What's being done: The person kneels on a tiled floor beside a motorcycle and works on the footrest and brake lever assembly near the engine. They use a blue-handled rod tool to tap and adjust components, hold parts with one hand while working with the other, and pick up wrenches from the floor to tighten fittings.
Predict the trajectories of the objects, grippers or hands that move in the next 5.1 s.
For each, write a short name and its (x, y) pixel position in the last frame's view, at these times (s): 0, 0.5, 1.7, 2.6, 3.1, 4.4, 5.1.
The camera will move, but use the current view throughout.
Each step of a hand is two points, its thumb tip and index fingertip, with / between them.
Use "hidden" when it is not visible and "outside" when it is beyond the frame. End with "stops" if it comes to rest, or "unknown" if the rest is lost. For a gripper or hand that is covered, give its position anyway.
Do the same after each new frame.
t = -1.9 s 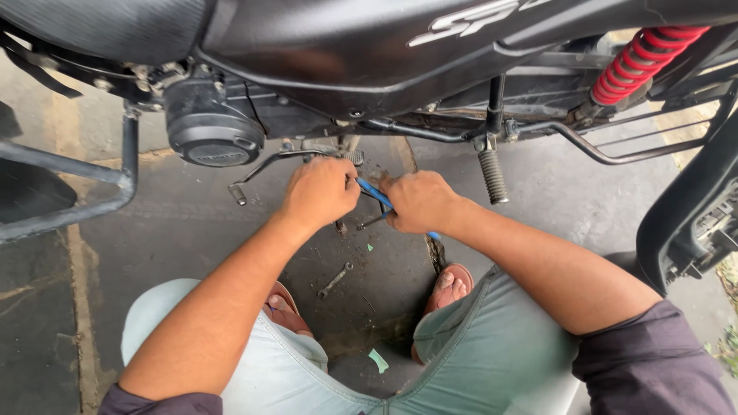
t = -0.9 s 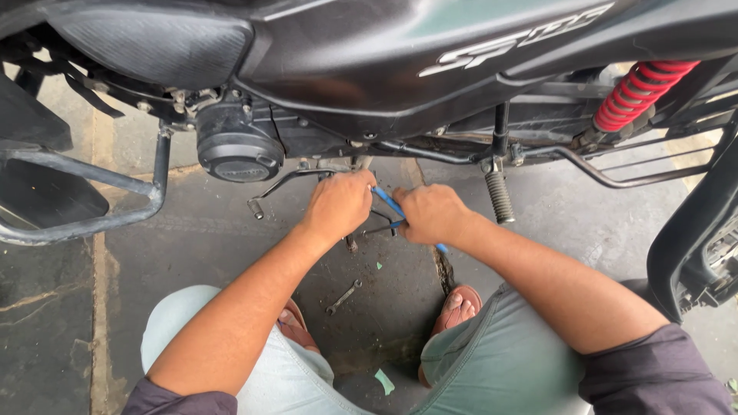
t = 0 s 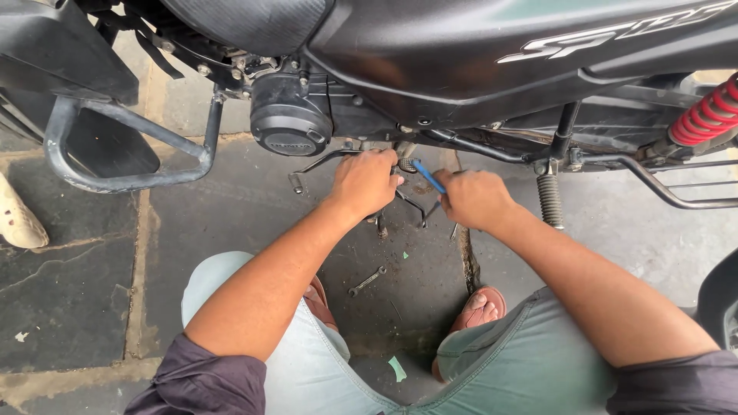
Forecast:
blue-handled T socket wrench: (437, 186) (441, 167) (427, 184) (440, 181) (438, 182) (441, 177) (436, 181)
left hand: (400, 180)/(392, 167) (404, 181)/(393, 143) (388, 160)/(385, 160) (387, 151)/(384, 155) (395, 162)/(399, 160) (394, 183)/(380, 170) (382, 189)/(373, 175)
right hand: (442, 195)/(441, 174) (443, 178)/(446, 154) (431, 196)/(428, 171) (438, 191)/(446, 177) (437, 192)/(445, 180) (450, 192)/(460, 182) (445, 190)/(454, 177)

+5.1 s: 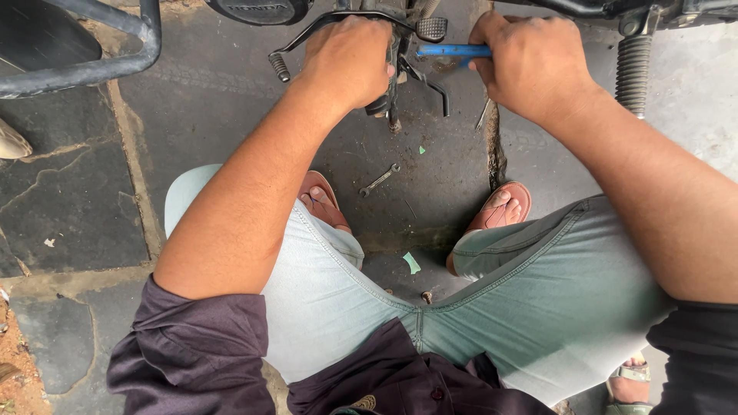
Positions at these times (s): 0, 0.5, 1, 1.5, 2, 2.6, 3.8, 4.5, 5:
blue-handled T socket wrench: (464, 52) (459, 101) (461, 63) (453, 92) (438, 96) (426, 117) (375, 171) (392, 169) (427, 170)
left hand: (389, 68)/(377, 49) (392, 74)/(378, 52) (397, 77)/(380, 50) (397, 77)/(383, 47) (397, 81)/(382, 51) (394, 83)/(380, 54) (395, 89)/(381, 60) (388, 89)/(375, 59) (395, 86)/(381, 50)
right hand: (476, 66)/(489, 44) (470, 111)/(475, 86) (476, 71)/(479, 46) (473, 99)/(468, 81) (466, 102)/(448, 81) (457, 124)/(428, 111) (380, 199)/(382, 198) (363, 197)/(373, 191) (410, 213)/(418, 203)

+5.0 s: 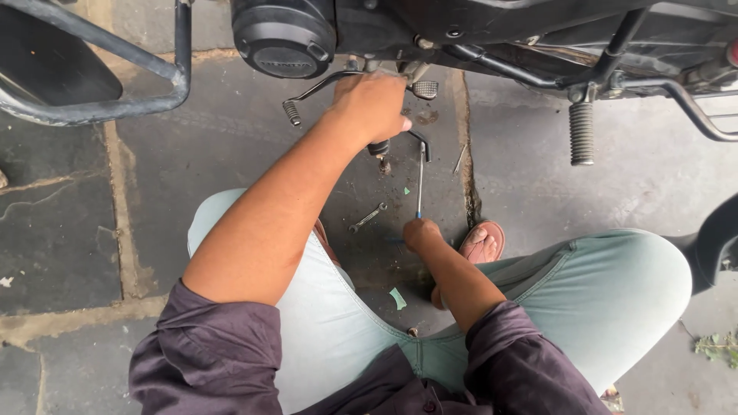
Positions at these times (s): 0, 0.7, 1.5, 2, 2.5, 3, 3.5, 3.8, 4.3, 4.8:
blue-handled T socket wrench: (419, 207) (408, 193) (403, 190) (398, 220) (468, 148) (462, 121) (459, 125) (464, 125) (466, 125) (459, 122)
left hand: (408, 127)/(396, 98) (408, 126)/(394, 104) (409, 128)/(397, 100) (410, 132)/(397, 105) (411, 131)/(396, 109) (407, 135)/(393, 108) (406, 138)/(391, 113) (406, 137)/(390, 109) stops
right hand: (403, 248)/(409, 238) (389, 218)/(397, 214) (388, 215)/(390, 208) (383, 265)/(401, 265) (481, 153)/(485, 143) (479, 131)/(477, 118) (472, 133)/(464, 120) (478, 131)/(476, 119) (482, 126)/(479, 120) (471, 130)/(467, 115)

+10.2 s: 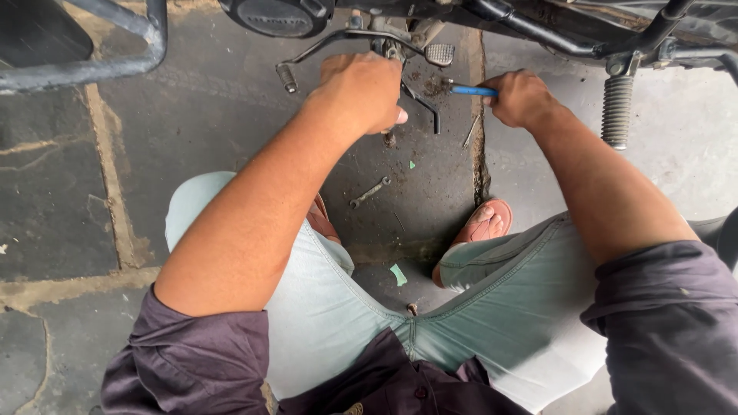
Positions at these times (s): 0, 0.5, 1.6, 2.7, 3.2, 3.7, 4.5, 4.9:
blue-handled T socket wrench: (480, 91) (480, 89) (494, 53) (498, 56) (504, 54) (509, 44) (516, 41) (522, 33)
left hand: (403, 119)/(385, 81) (402, 120)/(385, 83) (409, 108)/(395, 66) (400, 105)/(375, 41) (399, 115)/(384, 71) (398, 118)/(377, 77) (398, 120)/(376, 82) (396, 118)/(377, 84)
right hand: (485, 95)/(484, 83) (486, 92)/(488, 79) (499, 64)/(501, 49) (488, 80)/(509, 70) (502, 76)/(515, 57) (508, 68)/(524, 54) (515, 66)/(537, 57) (522, 60)/(545, 55)

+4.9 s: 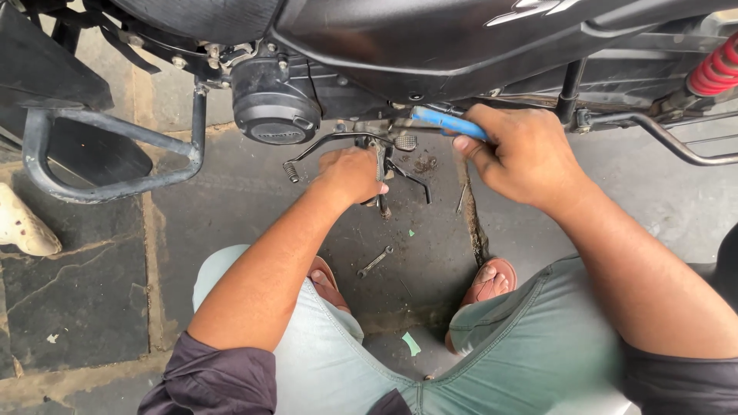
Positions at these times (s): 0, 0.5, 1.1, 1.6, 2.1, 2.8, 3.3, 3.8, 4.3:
blue-handled T socket wrench: (454, 124) (456, 127) (455, 125) (456, 130) (459, 125) (468, 132) (470, 118) (466, 128) (463, 128)
left hand: (384, 189)/(368, 164) (384, 191)/(368, 165) (384, 193)/(367, 166) (381, 197)/(367, 164) (381, 206)/(370, 172) (382, 206)/(370, 178) (380, 197)/(368, 169) stops
right hand: (457, 142)/(474, 137) (458, 143)/(472, 138) (457, 144)/(474, 141) (461, 141)/(481, 140) (460, 149)/(481, 142) (465, 156)/(482, 148) (466, 138)/(471, 129) (464, 143)/(480, 137) (466, 143)/(493, 143)

